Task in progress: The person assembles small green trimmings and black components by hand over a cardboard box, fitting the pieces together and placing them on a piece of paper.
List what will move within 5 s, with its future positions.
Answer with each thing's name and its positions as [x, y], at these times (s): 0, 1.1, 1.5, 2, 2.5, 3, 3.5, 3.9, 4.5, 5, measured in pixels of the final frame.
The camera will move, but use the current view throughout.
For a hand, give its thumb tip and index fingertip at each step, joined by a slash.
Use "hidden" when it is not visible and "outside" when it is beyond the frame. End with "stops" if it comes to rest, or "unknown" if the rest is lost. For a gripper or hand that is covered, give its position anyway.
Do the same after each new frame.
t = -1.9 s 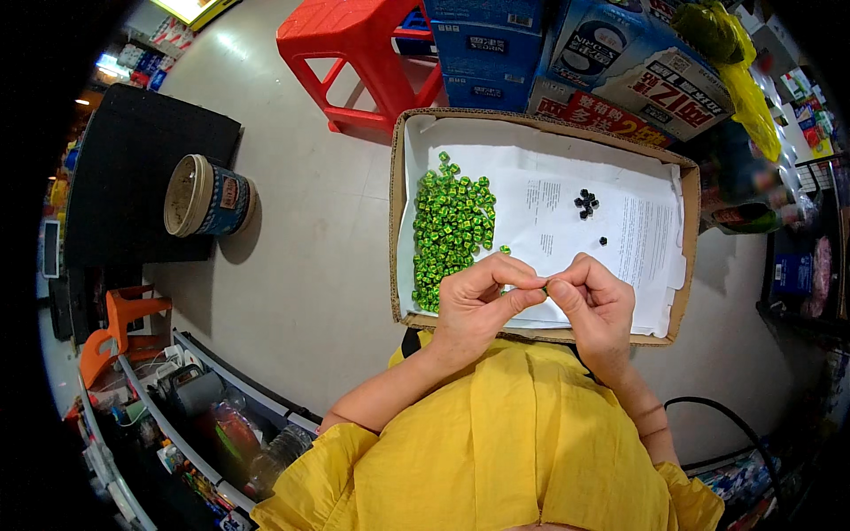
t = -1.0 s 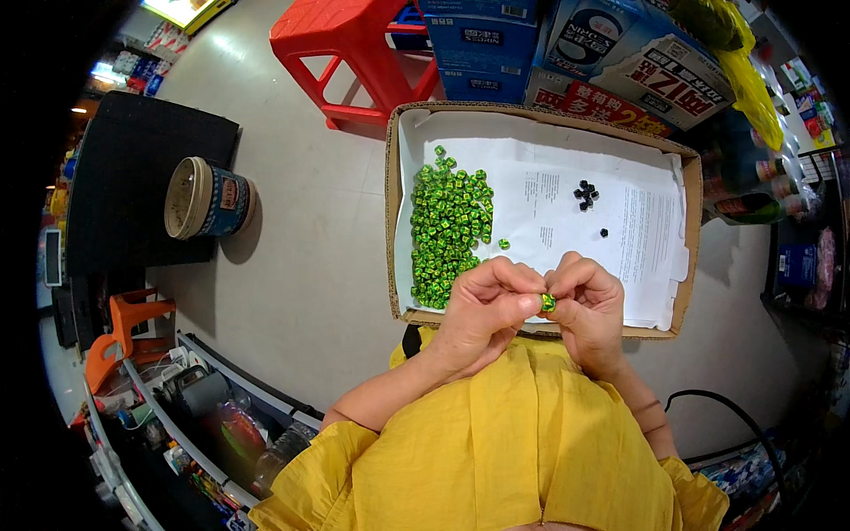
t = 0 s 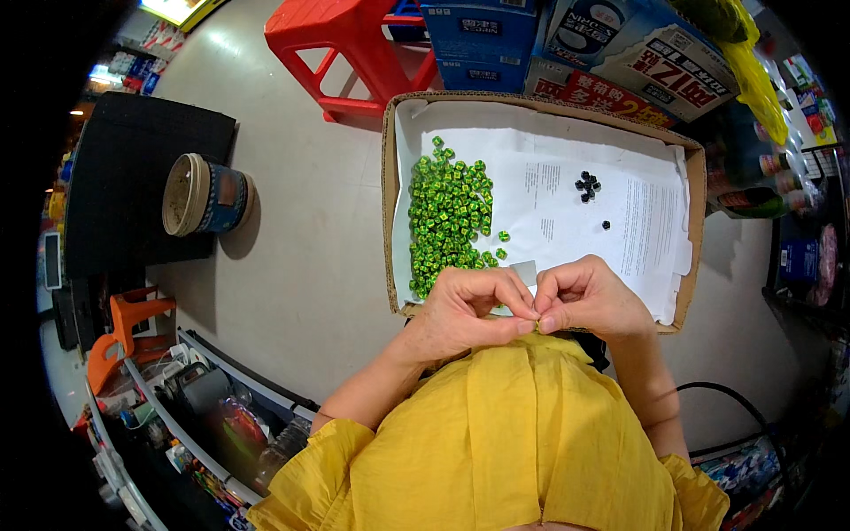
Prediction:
green foil-wrapped bead: [537, 324] [526, 279] hidden hidden hidden hidden hidden hidden hidden hidden
small black bead: [606, 224] [606, 224] [602, 226] [598, 227] [579, 243] [564, 256] [547, 272] [546, 274] [544, 267] [544, 265]
green and silver foil square: [525, 272] [525, 272] [525, 272] hidden hidden hidden [543, 261] [535, 274] [538, 265] [538, 266]
left hand: [525, 326]/[526, 317] [521, 290]/[521, 276] [447, 230]/[455, 221] [514, 279]/[521, 260] [525, 275]/[530, 264] [525, 274]/[527, 264] [538, 273]/[534, 266] [537, 269]/[534, 262] [535, 261]/[544, 261] [536, 264]/[543, 262]
right hand: [541, 320]/[543, 314] [531, 292]/[533, 282] [585, 242]/[588, 223] [604, 234]/[609, 227] [581, 250]/[588, 244] unknown

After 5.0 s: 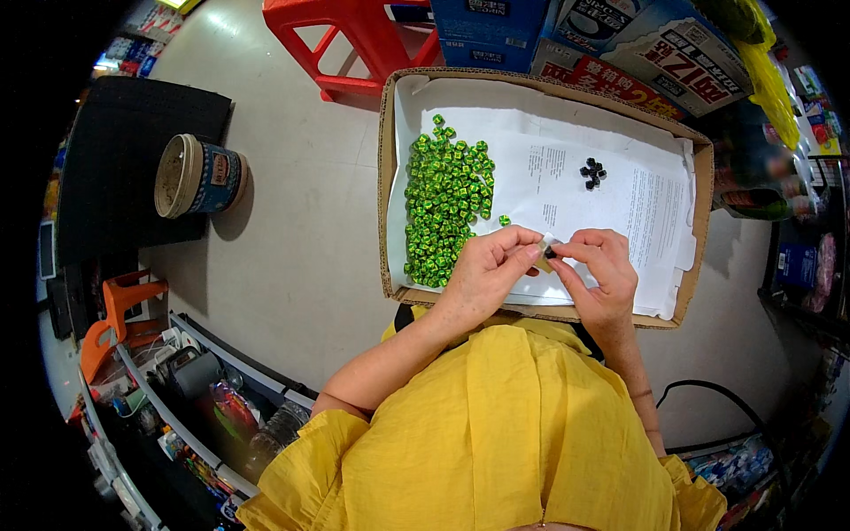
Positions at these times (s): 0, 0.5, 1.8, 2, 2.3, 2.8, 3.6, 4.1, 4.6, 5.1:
green and silver foil square: [546, 254] [549, 256] [537, 271] [541, 279] [546, 282] [546, 275] [548, 272] [564, 281] [562, 287] [562, 288]
left hand: [540, 251]/[546, 249] [541, 257]/[541, 242] [537, 278]/[535, 248] [535, 277]/[533, 245] [538, 283]/[533, 251] [538, 285]/[533, 262] [534, 281]/[531, 252] [538, 294]/[535, 281] [530, 299]/[544, 293] [529, 315]/[542, 304]
right hand: [557, 265]/[564, 251] [565, 268]/[572, 242] [571, 279]/[578, 275] [562, 295]/[560, 292] [552, 301]/[553, 297] [546, 287]/[567, 277] [547, 291]/[553, 277] [551, 290]/[559, 282] stops

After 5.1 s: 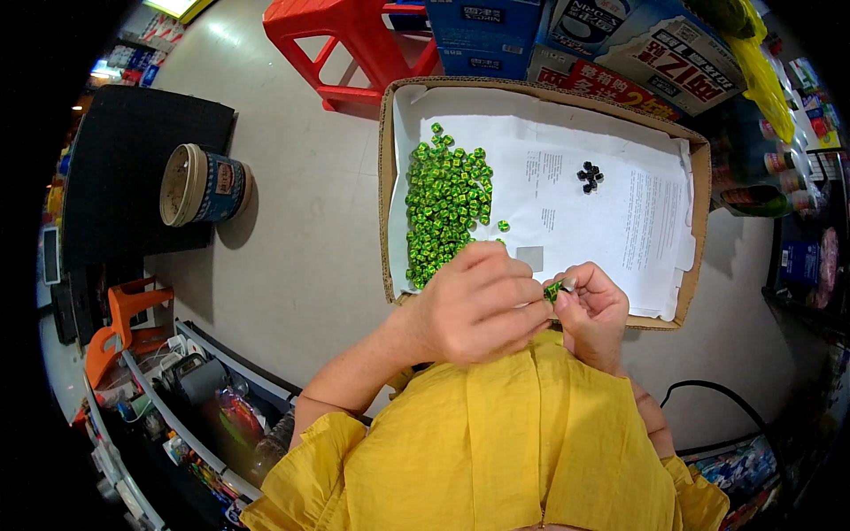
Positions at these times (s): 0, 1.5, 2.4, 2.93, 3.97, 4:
left hand: [526, 317]/[537, 306] [529, 320]/[537, 314] [532, 307]/[526, 287] [533, 311]/[538, 292] [537, 305]/[549, 282] [538, 307]/[550, 285]
right hand: [548, 294]/[557, 288] [552, 308]/[567, 308] [543, 313]/[562, 308] [549, 315]/[559, 289] [562, 315]/[552, 301] [563, 317]/[553, 302]

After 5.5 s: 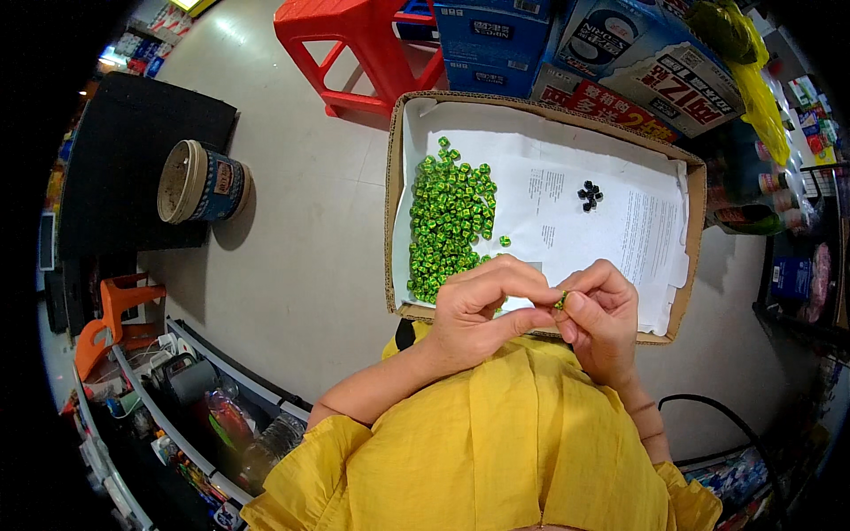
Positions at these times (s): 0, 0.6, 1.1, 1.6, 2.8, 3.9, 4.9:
green and silver foil square: [560, 301] [547, 305] [549, 314] [546, 338] [544, 304] [547, 313] [539, 297]
left hand: [547, 314]/[547, 298] [544, 316]/[545, 297] [538, 314]/[535, 300] [538, 339]/[535, 284] [537, 317]/[525, 276] [529, 319]/[531, 256] [530, 303]/[530, 285]
right hand: [571, 298]/[573, 295] [550, 318]/[555, 307] [546, 322]/[559, 312] [545, 354]/[557, 328] [542, 311]/[553, 289] [532, 321]/[547, 302] [534, 315]/[550, 283]

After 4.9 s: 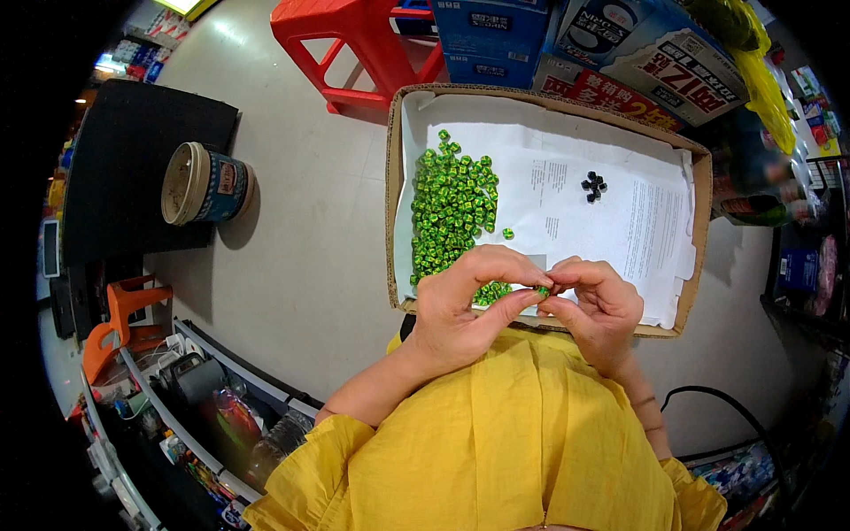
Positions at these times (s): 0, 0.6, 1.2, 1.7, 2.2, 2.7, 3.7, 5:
green and silver foil square: [542, 291] [543, 318] hidden hidden hidden hidden hidden hidden
gold and silver foil square: [535, 263] [535, 263] [535, 263] [535, 263] [535, 263] [543, 263] [559, 262] [564, 257]
left hand: [532, 297]/[532, 278] [530, 313]/[542, 297] [495, 264]/[499, 256] [463, 206]/[471, 189] [508, 263]/[516, 250] [536, 271]/[538, 263] [539, 265]/[539, 259] [547, 258]/[550, 245]
right hand: [537, 308]/[553, 276] [552, 324]/[552, 315] [536, 296]/[539, 265] [546, 271]/[550, 252] [542, 273]/[546, 256] [560, 266]/[563, 253] [558, 275]/[563, 259] [580, 251]/[576, 259]

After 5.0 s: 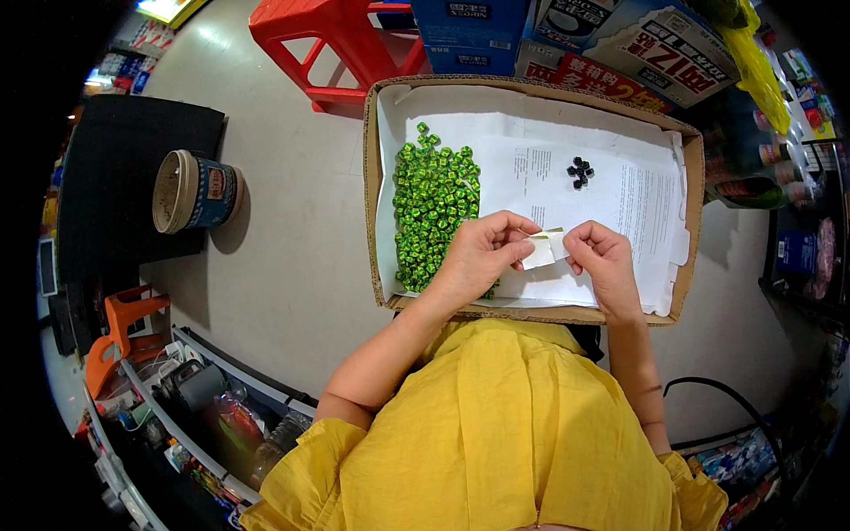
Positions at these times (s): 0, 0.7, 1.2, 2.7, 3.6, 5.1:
gold and silver foil square: [543, 248] [543, 256] [551, 266] [543, 258] [533, 241] [542, 267]
small black bead: [578, 185] [578, 185] [578, 185] [578, 185] [576, 195] [538, 278]
left hand: [533, 248]/[536, 234] [536, 248]/[538, 235] [553, 259]/[549, 231] [530, 257]/[527, 226] [520, 243]/[515, 225] [534, 277]/[528, 244]
right hand: [567, 240]/[564, 248] [561, 251]/[556, 256] [564, 259]/[566, 259] [563, 270]/[566, 264] [581, 203]/[582, 193] [551, 287]/[561, 279]

